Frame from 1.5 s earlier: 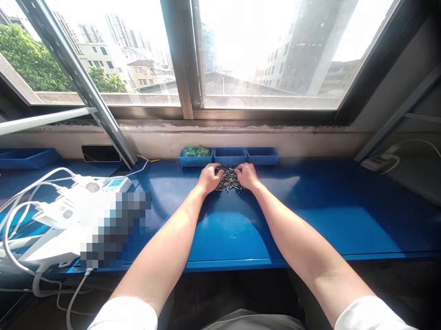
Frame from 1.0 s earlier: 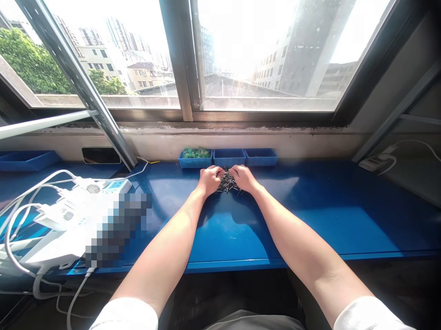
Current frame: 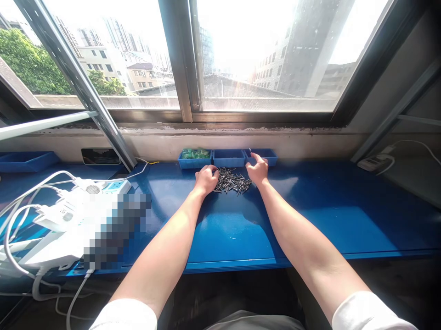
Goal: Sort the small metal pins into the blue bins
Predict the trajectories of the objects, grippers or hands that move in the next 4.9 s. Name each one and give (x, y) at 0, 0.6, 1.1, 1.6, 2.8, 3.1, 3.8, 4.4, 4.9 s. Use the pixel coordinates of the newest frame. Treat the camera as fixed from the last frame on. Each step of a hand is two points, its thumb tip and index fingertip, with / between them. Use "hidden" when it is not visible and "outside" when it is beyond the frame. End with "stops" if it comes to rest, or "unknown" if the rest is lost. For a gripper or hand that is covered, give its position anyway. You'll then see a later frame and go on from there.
small metal pin: hidden hidden hidden hidden (229, 168) (231, 168) (229, 168) (254, 150) hidden
left hand: (217, 171)/(218, 170) (220, 173)/(219, 171) (222, 169)/(224, 167) (215, 170)/(203, 173) (229, 174)/(230, 171) (228, 173)/(229, 171) (223, 169)/(226, 170) (215, 171)/(215, 166) (221, 173)/(217, 168)
right hand: (249, 164)/(251, 154) (242, 168)/(246, 158) (228, 178)/(229, 177) (227, 177)/(229, 178) (230, 166)/(232, 169) (233, 161)/(235, 169) (235, 161)/(230, 166) (248, 165)/(253, 153) (247, 167)/(251, 155)

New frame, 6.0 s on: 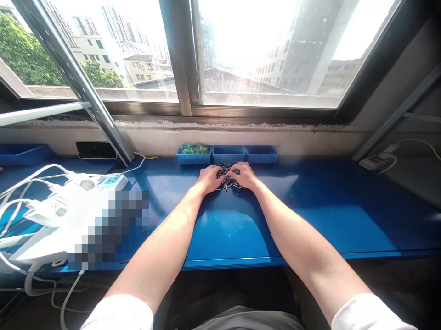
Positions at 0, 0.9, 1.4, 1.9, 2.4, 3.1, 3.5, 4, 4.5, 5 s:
small metal pin: hidden (229, 165) (227, 167) (227, 166) (239, 155) hidden hidden hidden hidden hidden
left hand: (225, 175)/(224, 171) (223, 170)/(225, 170) (221, 169)/(224, 171) (221, 169)/(224, 171) (216, 167)/(216, 163) (222, 171)/(220, 169) (224, 174)/(222, 172) (224, 175)/(224, 172) (227, 173)/(229, 170) (225, 169)/(228, 170)
right hand: (229, 172)/(230, 174) (231, 161)/(233, 170) (234, 159)/(228, 168) (233, 162)/(228, 167) (240, 158)/(240, 155) (243, 163)/(252, 150) (228, 175)/(228, 172) (228, 175)/(228, 175) (229, 165)/(233, 172) (232, 160)/(236, 175)

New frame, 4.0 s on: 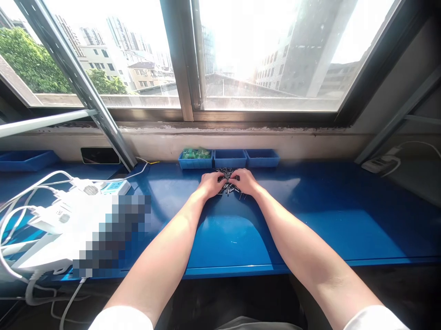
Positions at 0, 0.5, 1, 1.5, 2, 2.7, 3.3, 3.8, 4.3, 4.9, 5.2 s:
small metal pin: hidden hidden hidden hidden hidden hidden hidden (227, 172) (228, 170) (234, 165) (243, 158)
left hand: (226, 179)/(225, 176) (229, 176)/(231, 173) (226, 173)/(229, 174) (227, 174)/(224, 166) (221, 175)/(221, 169) (224, 178)/(227, 177) (224, 178)/(228, 178) (227, 176)/(230, 171) (226, 174)/(228, 174) (220, 173)/(219, 168) (218, 174)/(218, 172)
right hand: (229, 179)/(230, 179) (230, 169)/(235, 176) (233, 164)/(238, 179) (245, 158)/(236, 167) unknown

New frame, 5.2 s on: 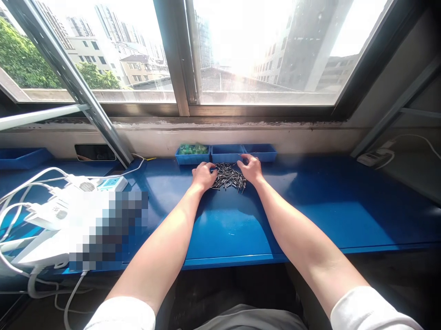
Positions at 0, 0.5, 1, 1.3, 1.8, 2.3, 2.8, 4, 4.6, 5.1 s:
small metal pin: (240, 154) (252, 148) hidden hidden hidden hidden hidden hidden hidden hidden
small metal pin: hidden hidden hidden hidden hidden hidden hidden (226, 165) (227, 164) (239, 151)
left hand: (216, 170)/(216, 168) (216, 171)/(219, 168) (215, 172)/(221, 172) (218, 172)/(221, 174) (217, 174)/(220, 178) (216, 174)/(219, 178) (216, 168)/(219, 170) (222, 165)/(223, 164) (222, 165)/(224, 166) (217, 165)/(216, 162)
right hand: (239, 161)/(241, 156) (246, 161)/(252, 150) (247, 162)/(253, 152) (247, 162)/(253, 152) (246, 162)/(253, 152) (246, 162)/(253, 152) (242, 164)/(247, 150) (229, 167)/(229, 169) (233, 164)/(230, 164) (243, 159)/(241, 153)

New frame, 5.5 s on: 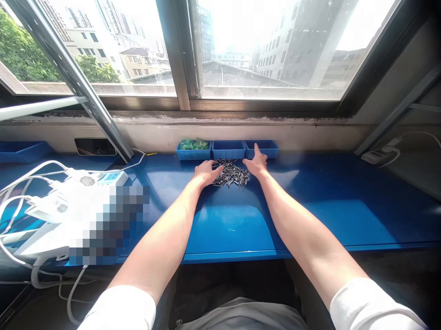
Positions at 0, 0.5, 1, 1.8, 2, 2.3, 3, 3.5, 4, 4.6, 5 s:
small metal pin: hidden hidden hidden hidden (226, 162) (226, 162) (241, 146) (243, 143) hidden hidden hidden
left hand: (223, 167)/(217, 165) (231, 175)/(222, 165) (232, 176)/(226, 164) (225, 167)/(229, 166) (224, 165)/(228, 167) (224, 164)/(226, 162) (219, 166)/(216, 160) (220, 165)/(218, 163) (230, 173)/(224, 162) (232, 177)/(227, 164) (228, 169)/(226, 159)
right hand: (245, 161)/(254, 145) (229, 168)/(230, 166) (229, 168)/(227, 170) (227, 164)/(226, 159) (228, 163)/(227, 161) (229, 162)/(228, 162) (236, 161)/(238, 148) (232, 163)/(239, 150) (231, 166)/(232, 161) (230, 168)/(229, 170) (231, 162)/(229, 163)

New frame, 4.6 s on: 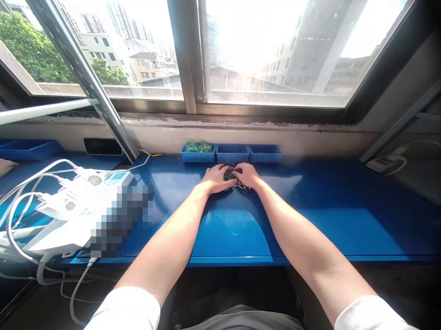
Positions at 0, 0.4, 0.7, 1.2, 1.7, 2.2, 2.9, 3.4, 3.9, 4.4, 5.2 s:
small metal pin: hidden hidden (228, 166) (229, 166) (230, 164) (254, 148) hidden hidden hidden hidden hidden
left hand: (235, 180)/(230, 167) (231, 173)/(229, 163) (227, 167)/(230, 167) (228, 169)/(228, 167) (227, 166)/(230, 167) (218, 166)/(217, 159) (232, 178)/(224, 167) (233, 180)/(227, 168) (232, 174)/(227, 162) (230, 170)/(232, 165) (224, 167)/(230, 166)
right hand: (233, 172)/(233, 173) (235, 166)/(233, 167) (231, 168)/(229, 168) (232, 167)/(230, 165) (231, 165)/(233, 165) (251, 161)/(254, 151) (236, 171)/(236, 169) (234, 171)/(232, 173) (234, 163)/(232, 165) (231, 164)/(231, 166) (232, 169)/(229, 166)

